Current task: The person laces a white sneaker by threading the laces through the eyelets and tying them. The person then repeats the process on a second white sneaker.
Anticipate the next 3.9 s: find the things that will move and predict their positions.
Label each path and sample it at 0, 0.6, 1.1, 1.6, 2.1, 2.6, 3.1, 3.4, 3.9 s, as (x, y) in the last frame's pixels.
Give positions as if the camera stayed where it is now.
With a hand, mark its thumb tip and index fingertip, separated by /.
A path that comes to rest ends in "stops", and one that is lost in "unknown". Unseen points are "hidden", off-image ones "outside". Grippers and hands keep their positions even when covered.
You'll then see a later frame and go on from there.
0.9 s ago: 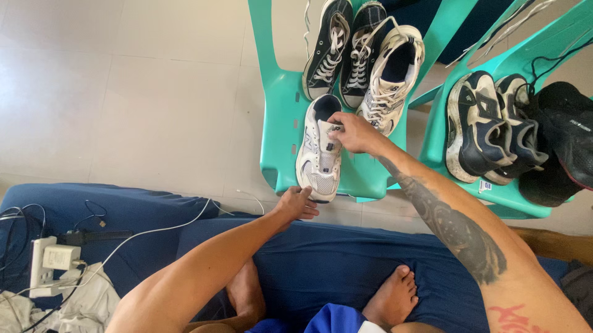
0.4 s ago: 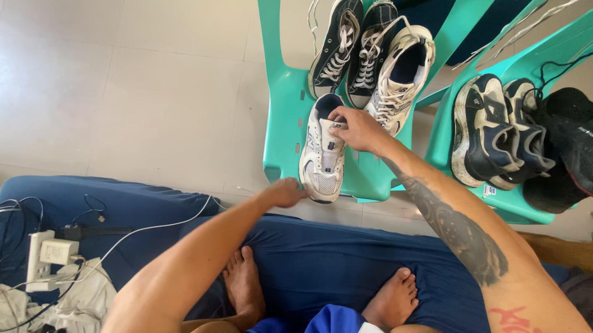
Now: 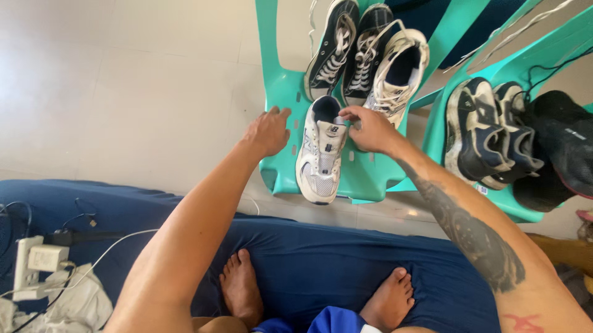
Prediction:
white shoelace: (311, 23) (311, 23) (311, 23) (311, 23) outside (316, 38) (367, 40) (363, 55) (340, 78)
left hand: (285, 133)/(287, 113) (329, 131)/(334, 120) (324, 129)/(331, 117) (299, 128)/(299, 120) (296, 126)/(291, 117) (280, 31)/(295, 37) (269, 18)/(273, 7) (192, 32)/(191, 19) (133, 32)/(117, 21)
right hand: (352, 129)/(342, 115) (335, 156)/(338, 141) (340, 168)/(343, 163) (372, 1)/outside outside (335, 54)/(343, 52) (460, 61)/(449, 72) (511, 66)/(501, 85) (496, 109)/(490, 117)

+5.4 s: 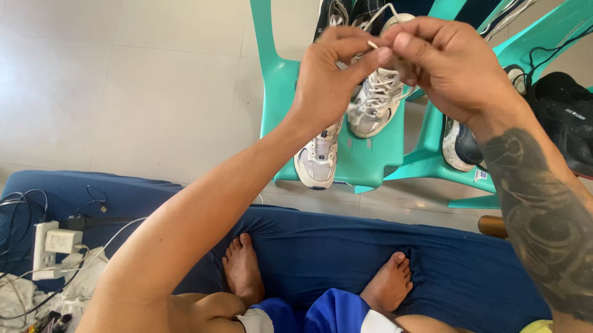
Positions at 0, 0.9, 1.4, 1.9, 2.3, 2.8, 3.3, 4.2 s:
white shoelace: (378, 50) (354, 149) (359, 132) (357, 133) (355, 131) (355, 133) (290, 146) (324, 152)
white New Balance sneaker: (318, 153) (322, 131) (323, 129) (323, 128) (322, 129) (323, 130) (319, 134) (319, 134)
left hand: (385, 57)/(383, 51) (318, 155)/(320, 148) (322, 155)/(321, 153) (320, 156)/(320, 151) (319, 155)/(320, 152) (312, 151)/(314, 147) (202, 124)/(200, 121) (83, 99)/(85, 107)
right hand: (399, 38)/(381, 43) (349, 146)/(352, 149) (334, 151)/(334, 154) (328, 152)/(328, 153) (333, 154)/(329, 151) (330, 159)/(329, 150) (352, 156)/(343, 140) (488, 94)/(486, 109)

